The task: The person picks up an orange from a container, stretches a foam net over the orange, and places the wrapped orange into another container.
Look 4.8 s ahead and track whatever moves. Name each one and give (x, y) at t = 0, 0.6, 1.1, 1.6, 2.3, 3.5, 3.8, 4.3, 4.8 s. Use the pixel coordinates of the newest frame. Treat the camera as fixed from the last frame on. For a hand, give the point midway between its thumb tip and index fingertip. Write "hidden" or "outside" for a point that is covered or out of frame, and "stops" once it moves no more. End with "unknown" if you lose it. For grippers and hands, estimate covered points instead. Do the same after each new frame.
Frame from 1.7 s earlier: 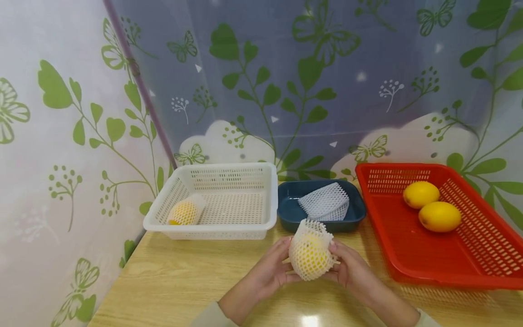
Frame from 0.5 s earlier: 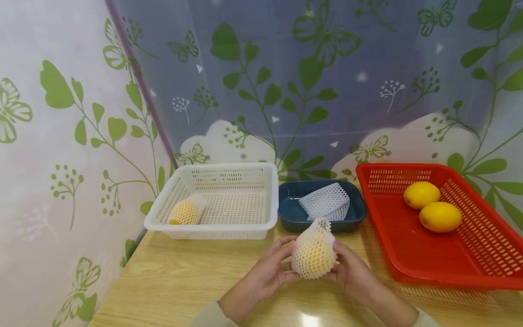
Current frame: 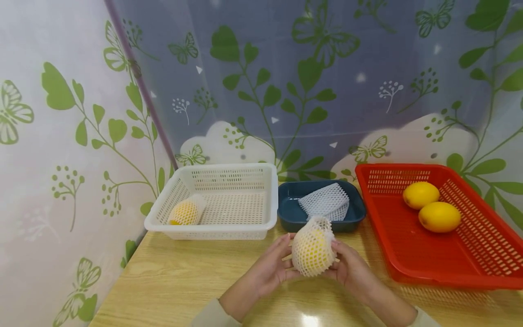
orange wrapped in white foam net: (313, 251) (312, 250) (315, 249) (316, 250) (309, 255) (312, 258) (313, 260) (315, 268) (316, 270)
left hand: (293, 231) (295, 233) (296, 236) (294, 230) (302, 239) (299, 240) (301, 242) (307, 250) (307, 252)
right hand: (322, 235) (321, 235) (322, 230) (320, 237) (314, 239) (315, 240) (317, 241) (321, 246) (320, 247)

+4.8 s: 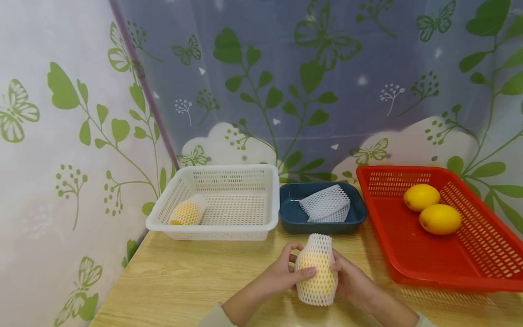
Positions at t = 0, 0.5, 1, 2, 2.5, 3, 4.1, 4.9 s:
orange wrapped in white foam net: (317, 271) (312, 266) (313, 271) (285, 239) (244, 199) (208, 185) (208, 186) (221, 201)
left hand: (308, 252) (301, 246) (301, 250) (280, 222) (239, 189) (206, 175) (212, 182) (223, 197)
right hand: (321, 248) (315, 247) (315, 251) (311, 223) (285, 218) (273, 206) (263, 206) (264, 206)

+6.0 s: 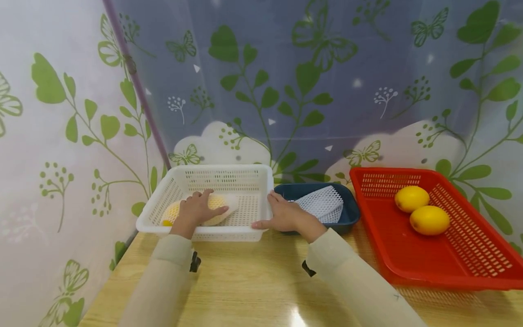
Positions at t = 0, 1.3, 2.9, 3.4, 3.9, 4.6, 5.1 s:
left hand: (222, 196) (234, 174) (371, 234) (381, 243) (383, 250) stops
right hand: (260, 206) (289, 198) unknown

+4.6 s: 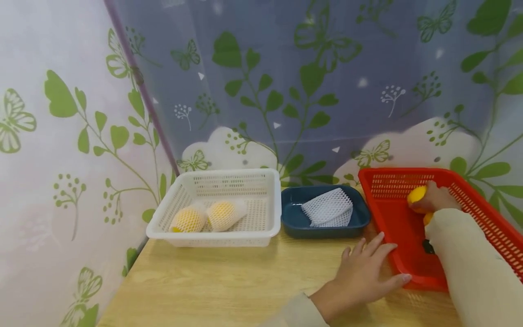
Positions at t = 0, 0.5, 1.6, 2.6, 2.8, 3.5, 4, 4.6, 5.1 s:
yellow-orange citrus fruit: (422, 199) (420, 198) (415, 183) (399, 199) (388, 201) (345, 230) (328, 238) (321, 249) (317, 269)
left hand: (397, 254) (396, 255) (396, 256) (369, 230) (365, 227) (343, 224) (325, 223) (320, 237) (313, 255)
right hand: (411, 196) (410, 194) (407, 176) (388, 192) (379, 190) (343, 213) (335, 216) (320, 243) (313, 261)

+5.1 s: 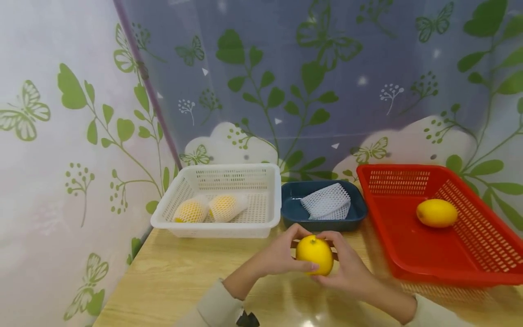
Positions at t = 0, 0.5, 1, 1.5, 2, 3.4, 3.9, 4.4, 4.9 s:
yellow-orange citrus fruit: (315, 255) (316, 271) stops
left hand: (312, 246) (316, 262) stops
right hand: (312, 251) (311, 266) (308, 265) (308, 250) (306, 206) (316, 203) (316, 208) (321, 204) (328, 194)

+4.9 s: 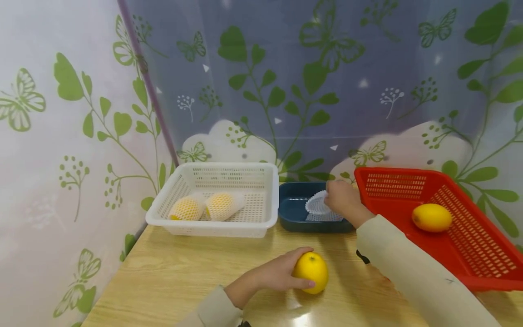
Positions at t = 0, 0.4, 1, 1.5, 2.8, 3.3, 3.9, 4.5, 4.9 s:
white foam net sleeve: (324, 202) (329, 201) (330, 207) (327, 218) (311, 241) (287, 272) (283, 265) (312, 250) (308, 246)
left hand: (311, 260) (307, 258) (299, 228) (294, 215) (294, 227) (297, 232) (292, 229) (294, 234) (293, 235)
right hand: (325, 196) (331, 192) (339, 196) (346, 206) (309, 214) (310, 233) (308, 245) (311, 232) (320, 232)

